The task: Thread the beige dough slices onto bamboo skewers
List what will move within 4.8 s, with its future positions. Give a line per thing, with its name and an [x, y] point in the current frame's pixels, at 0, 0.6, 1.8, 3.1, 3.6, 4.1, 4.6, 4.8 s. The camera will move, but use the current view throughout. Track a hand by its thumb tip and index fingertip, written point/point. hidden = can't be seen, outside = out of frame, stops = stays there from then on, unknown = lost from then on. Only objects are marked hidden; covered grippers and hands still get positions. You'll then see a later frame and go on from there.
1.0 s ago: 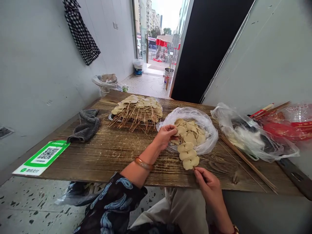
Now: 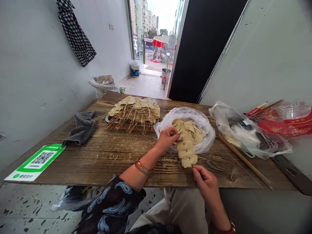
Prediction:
bamboo skewer loaded with dough slices: [187, 153] [187, 153] [185, 149] [137, 105] hidden hidden hidden hidden
thin bamboo skewer: [240, 164] [240, 164] [240, 164] [240, 164] [240, 164] [240, 164] [230, 164] [232, 167]
beige dough slice: [183, 135] [183, 137] [182, 136] [133, 101] hidden hidden hidden hidden
left hand: [182, 136]/[178, 135] [183, 135]/[185, 138] [182, 136]/[179, 137] unknown
right hand: [194, 169]/[190, 169] [194, 169]/[190, 169] [189, 172]/[187, 169] [141, 110]/[145, 116] [186, 117]/[185, 120] [228, 150]/[227, 148] [224, 157]/[224, 162] [228, 164]/[228, 167]

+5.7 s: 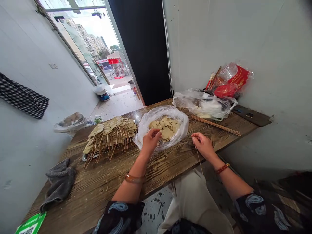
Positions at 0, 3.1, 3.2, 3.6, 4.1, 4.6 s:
thin bamboo skewer: [197, 153] [195, 152] [194, 153] [191, 151] [192, 150] [165, 133]
left hand: [161, 132]/[161, 131] [156, 136]/[158, 136] [156, 136]/[157, 136] [158, 137]/[157, 133] [159, 136]/[157, 136] [158, 134]/[155, 134]
right hand: [193, 137]/[192, 137] [195, 140]/[193, 136] [195, 140]/[193, 136] [193, 140]/[192, 135] [190, 137]/[188, 134] [168, 133]/[164, 132]

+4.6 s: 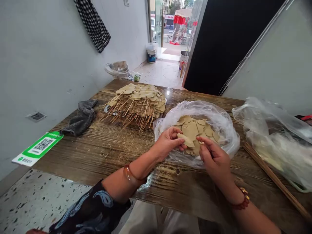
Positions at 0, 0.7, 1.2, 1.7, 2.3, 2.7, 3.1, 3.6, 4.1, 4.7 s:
thin bamboo skewer: [207, 159] [231, 158] [215, 147] [211, 150] [199, 151] [197, 151] stops
beige dough slice: [186, 140] [185, 131] [189, 132] [189, 135] [182, 128] [179, 128] [177, 127] stops
left hand: [188, 140]/[182, 133] [188, 136]/[184, 128] [187, 134]/[185, 130] [188, 138]/[184, 130] [182, 131]/[180, 124] [179, 128]/[178, 123] [177, 126]/[175, 122] [178, 128]/[176, 121] [179, 129]/[178, 123] [179, 130]/[181, 125]
right hand: [202, 148]/[196, 139] [228, 153]/[222, 141] [210, 140]/[204, 131] [206, 141]/[201, 133] [195, 150]/[187, 141] [193, 150]/[186, 142] stops

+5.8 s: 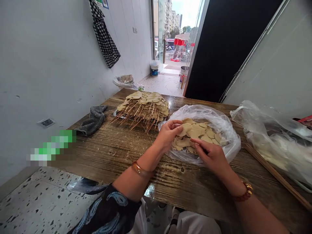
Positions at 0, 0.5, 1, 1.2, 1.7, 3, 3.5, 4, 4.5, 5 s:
thin bamboo skewer: [200, 147] [200, 147] [199, 147] [199, 147] [198, 146] [200, 149] [208, 157] [206, 155] [202, 153] [228, 150]
beige dough slice: [184, 129] [183, 129] [183, 129] [183, 129] [183, 129] [187, 130] [194, 132] [187, 124] [191, 121] [218, 125]
left hand: [186, 127]/[183, 124] [185, 128]/[181, 123] [185, 128]/[181, 123] [184, 127]/[181, 122] [183, 127]/[180, 122] [187, 134]/[184, 120] [194, 133]/[193, 135] [188, 127]/[186, 127] [198, 125]/[189, 123] [229, 130]/[211, 128]
right hand: [196, 146]/[190, 141] [196, 146]/[190, 141] [195, 146]/[188, 140] [195, 147]/[188, 139] [195, 147]/[188, 138] [195, 145]/[192, 145] [197, 143]/[195, 146] [196, 144]/[193, 146] [197, 143]/[192, 144] [221, 144]/[216, 148]

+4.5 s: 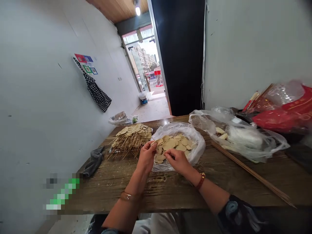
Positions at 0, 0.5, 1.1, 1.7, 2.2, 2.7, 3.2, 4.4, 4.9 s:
thin bamboo skewer: [172, 161] [186, 153] [192, 163] [193, 163] [194, 158] [195, 150] [194, 149] [187, 162] [188, 161]
beige dough slice: [156, 142] [169, 139] [170, 145] [169, 140] [177, 143] [187, 138] [186, 138] [178, 155] [179, 154]
left hand: [158, 143]/[156, 143] [173, 141]/[168, 142] [175, 144]/[170, 144] [173, 140]/[172, 140] [181, 142]/[180, 143] [165, 141]/[166, 140] [169, 149]/[169, 146] [160, 142]/[159, 140] [160, 142]/[159, 141]
right hand: [166, 154]/[164, 156] [179, 150]/[178, 154] [182, 155]/[180, 157] [182, 153]/[180, 155] [184, 150]/[185, 154] [188, 142]/[188, 144] [188, 142]/[187, 145] [181, 158]/[181, 162] [181, 158]/[182, 162]

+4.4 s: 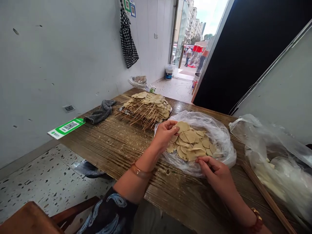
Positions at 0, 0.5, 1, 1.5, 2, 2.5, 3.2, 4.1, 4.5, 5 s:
thin bamboo skewer: [206, 170] [207, 169] [207, 170] [207, 169] [206, 169] [206, 168] [208, 169] [207, 168] [207, 169] [206, 162]
beige dough slice: [182, 127] [182, 127] [185, 129] [185, 130] [184, 130] [187, 131] [189, 132] [191, 134] [191, 135] [196, 139]
left hand: [182, 128]/[180, 125] [183, 128]/[180, 126] [186, 132]/[185, 131] [184, 130]/[181, 129] [183, 130]/[179, 129] [187, 132]/[182, 131] [189, 134]/[185, 134] [197, 138]/[196, 134] [197, 137]/[196, 134] [202, 142]/[202, 140]
right hand: [199, 161]/[196, 164] [199, 161]/[196, 165] [200, 159]/[197, 164] [199, 161]/[197, 165] [200, 161]/[196, 164] [200, 161]/[197, 163] [201, 159]/[197, 163] [200, 157]/[196, 159] stops

